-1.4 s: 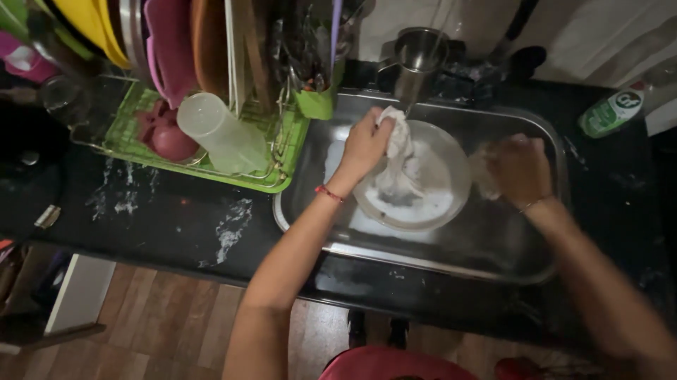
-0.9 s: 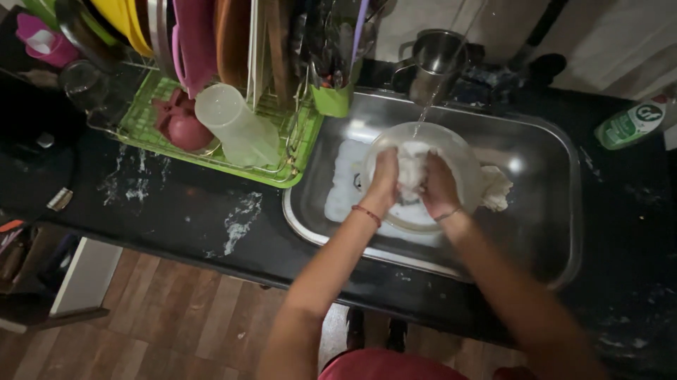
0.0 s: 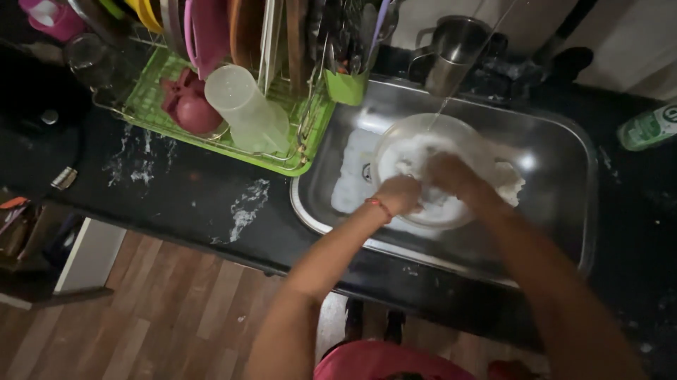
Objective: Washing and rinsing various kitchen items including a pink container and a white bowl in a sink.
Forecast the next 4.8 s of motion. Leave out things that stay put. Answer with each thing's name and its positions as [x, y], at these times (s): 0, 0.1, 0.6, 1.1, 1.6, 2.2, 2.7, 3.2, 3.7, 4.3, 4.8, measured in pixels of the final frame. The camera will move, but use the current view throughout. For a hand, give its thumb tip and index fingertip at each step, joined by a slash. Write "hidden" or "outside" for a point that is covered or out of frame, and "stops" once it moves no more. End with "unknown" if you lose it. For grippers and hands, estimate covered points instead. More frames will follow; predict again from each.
white soapy dishcloth: [421, 179] [421, 173] [447, 173] [443, 162] [431, 172] [452, 174] [483, 173] [494, 172] [513, 161] [505, 156] [519, 184]
dark steel wool scourer: hidden hidden hidden [365, 174] [383, 216] [383, 216] [383, 216] [383, 216] [383, 216] [383, 216] hidden
left hand: [421, 201]/[417, 195] [426, 213]/[425, 190] [415, 174]/[419, 172] [354, 177]/[361, 154] [448, 188]/[438, 147] [456, 175]/[441, 146] [487, 165]/[482, 157] [500, 145]/[496, 136] [562, 145]/[540, 148] [550, 119]/[536, 133] [504, 211]/[525, 188]
right hand: [427, 179]/[430, 176] [429, 171]/[433, 168] [469, 168]/[472, 162] [457, 154]/[462, 147] [439, 182]/[438, 180] [506, 167]/[485, 164] [495, 150]/[475, 151] [490, 192]/[511, 154] [479, 195]/[475, 187] [465, 183]/[477, 188] [501, 204]/[498, 198]

